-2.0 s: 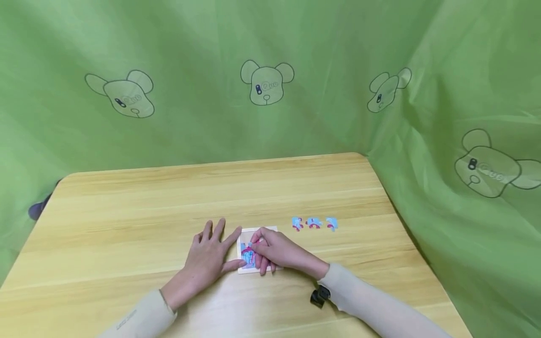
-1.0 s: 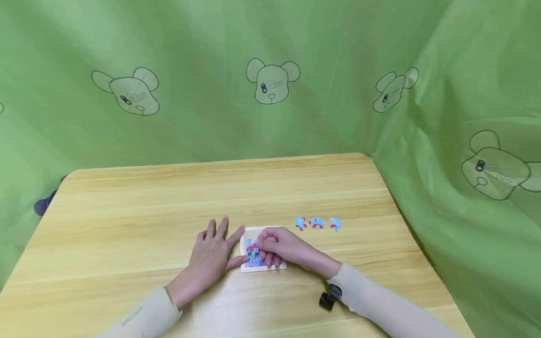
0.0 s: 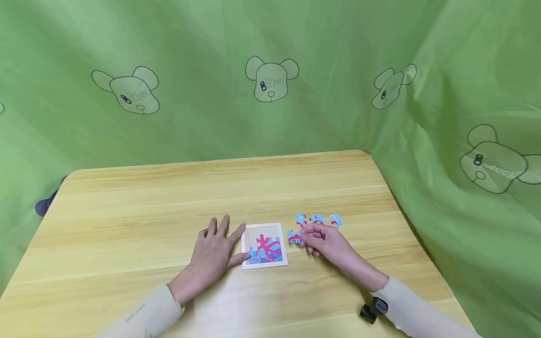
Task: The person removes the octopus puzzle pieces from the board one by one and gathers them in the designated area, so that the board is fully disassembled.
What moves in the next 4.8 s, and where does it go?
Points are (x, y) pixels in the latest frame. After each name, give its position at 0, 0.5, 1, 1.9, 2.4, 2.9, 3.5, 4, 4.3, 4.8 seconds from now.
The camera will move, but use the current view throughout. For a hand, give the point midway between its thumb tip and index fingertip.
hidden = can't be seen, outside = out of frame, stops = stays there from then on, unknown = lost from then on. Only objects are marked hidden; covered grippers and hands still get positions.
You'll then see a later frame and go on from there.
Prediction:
right hand: (312, 235) (322, 237) (323, 235) (320, 237) (320, 236) (309, 237) (282, 244) (276, 243) stops

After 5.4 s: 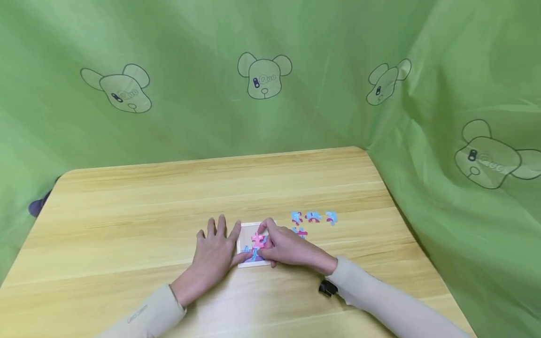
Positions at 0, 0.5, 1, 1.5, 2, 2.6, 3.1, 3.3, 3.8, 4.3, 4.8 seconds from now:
pink octopus body puzzle piece: (258, 240) (259, 240) (260, 239) (261, 244) (275, 240) (296, 231) (307, 233) (311, 233) stops
right hand: (272, 242) (274, 240) (275, 241) (276, 244) (290, 242) (310, 232) (323, 230) (327, 230) stops

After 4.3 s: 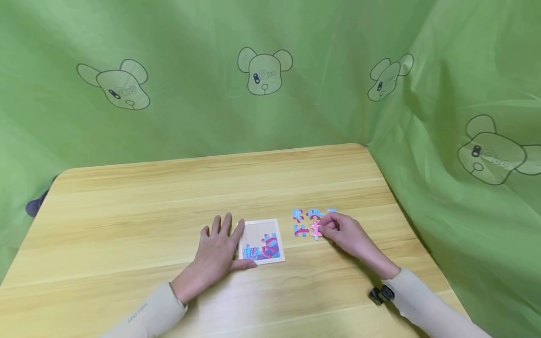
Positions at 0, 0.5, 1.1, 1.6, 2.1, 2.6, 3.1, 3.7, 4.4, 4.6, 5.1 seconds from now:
right hand: (331, 227) (330, 227) (328, 230) (329, 228) (311, 236) (284, 241) stops

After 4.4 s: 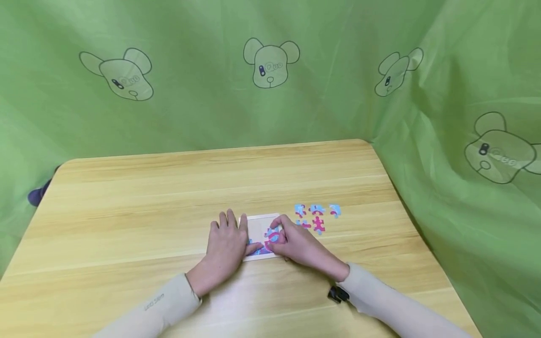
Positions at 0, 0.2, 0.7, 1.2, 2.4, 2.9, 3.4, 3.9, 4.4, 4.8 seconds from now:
blue puzzle edge piece with pink arc: (272, 235) (273, 234) (273, 234) (273, 234) (272, 233) (272, 230) (270, 232) (268, 237) (274, 229) (281, 226)
right hand: (283, 236) (283, 235) (284, 235) (284, 235) (287, 231) (288, 230) (288, 233) (287, 236) (291, 232) (298, 230)

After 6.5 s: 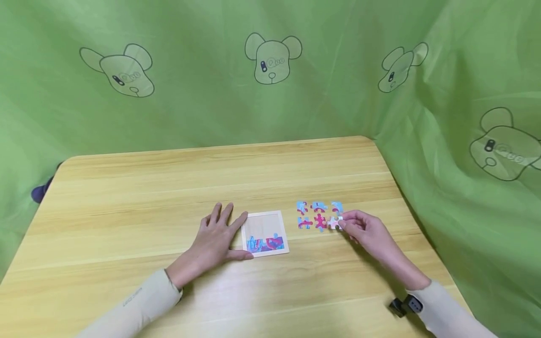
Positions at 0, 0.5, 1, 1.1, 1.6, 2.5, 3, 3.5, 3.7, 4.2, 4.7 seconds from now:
right hand: (351, 221) (355, 221) (356, 221) (356, 221) (350, 221) (344, 224) (323, 229) (298, 234) (290, 235) (276, 235) (270, 236)

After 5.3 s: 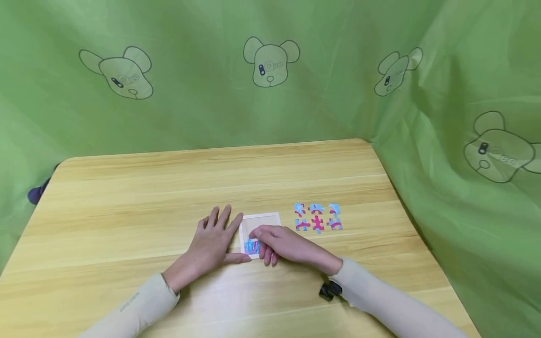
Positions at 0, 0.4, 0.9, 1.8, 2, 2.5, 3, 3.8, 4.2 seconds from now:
blue and purple puzzle corner piece: (250, 247) (251, 247) (252, 247) (252, 246) (251, 247) (264, 240) (285, 245) (303, 242) (304, 242)
right hand: (266, 235) (266, 238) (268, 242) (269, 243) (269, 243) (281, 237) (303, 243) (319, 237) (321, 238)

